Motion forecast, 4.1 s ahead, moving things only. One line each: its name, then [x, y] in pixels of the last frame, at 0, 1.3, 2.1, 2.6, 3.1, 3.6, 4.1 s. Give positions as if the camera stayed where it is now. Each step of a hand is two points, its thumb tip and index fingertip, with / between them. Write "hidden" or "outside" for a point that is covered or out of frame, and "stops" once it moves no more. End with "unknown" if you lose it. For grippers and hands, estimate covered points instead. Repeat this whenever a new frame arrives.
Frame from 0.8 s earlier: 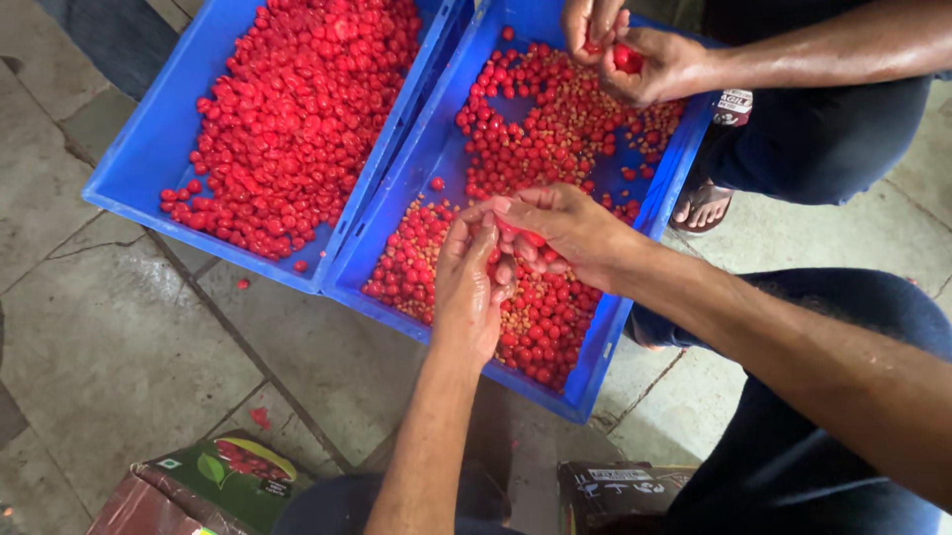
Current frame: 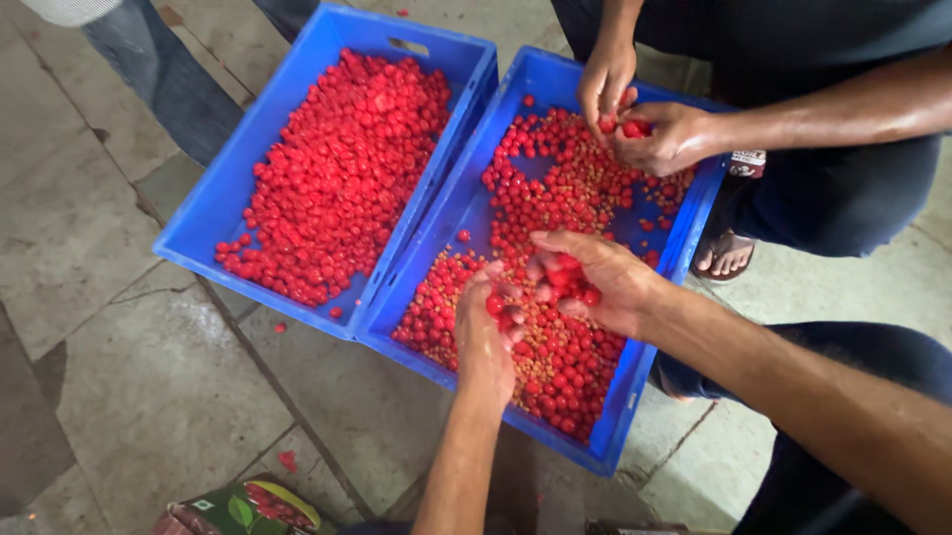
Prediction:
handful of red cherries: [568, 279] [548, 297] [542, 304] [540, 297] [550, 290] [545, 301] hidden
small bunch of red cherries: [500, 311] [523, 311] [513, 310] [499, 306] [513, 319] [504, 316] hidden
left hand: [489, 284]/[502, 265] [508, 275]/[521, 284] [506, 274]/[520, 281] [507, 280]/[513, 287] [496, 284]/[508, 275] [492, 274]/[503, 262] [509, 279]/[512, 268]
right hand: [542, 240]/[549, 263] [529, 273]/[530, 281] [524, 279]/[522, 305] [515, 259]/[515, 285] [525, 257]/[521, 276] [503, 291]/[498, 287] [516, 263]/[507, 280]

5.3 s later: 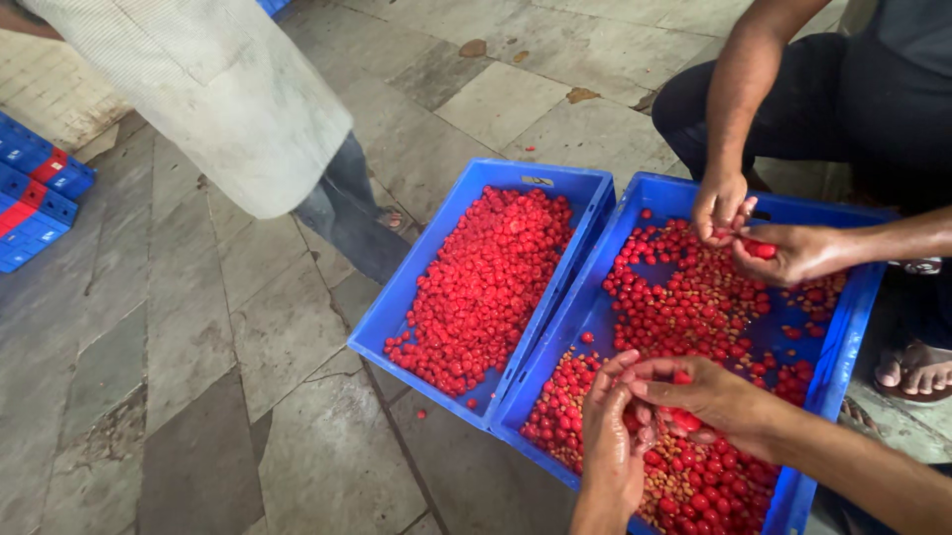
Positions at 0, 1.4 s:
small bunch of red cherries: [632, 421] [614, 407]
left hand: [626, 381]/[631, 363] [600, 367]/[604, 358]
right hand: [637, 384]/[630, 394] [658, 347]/[651, 387]

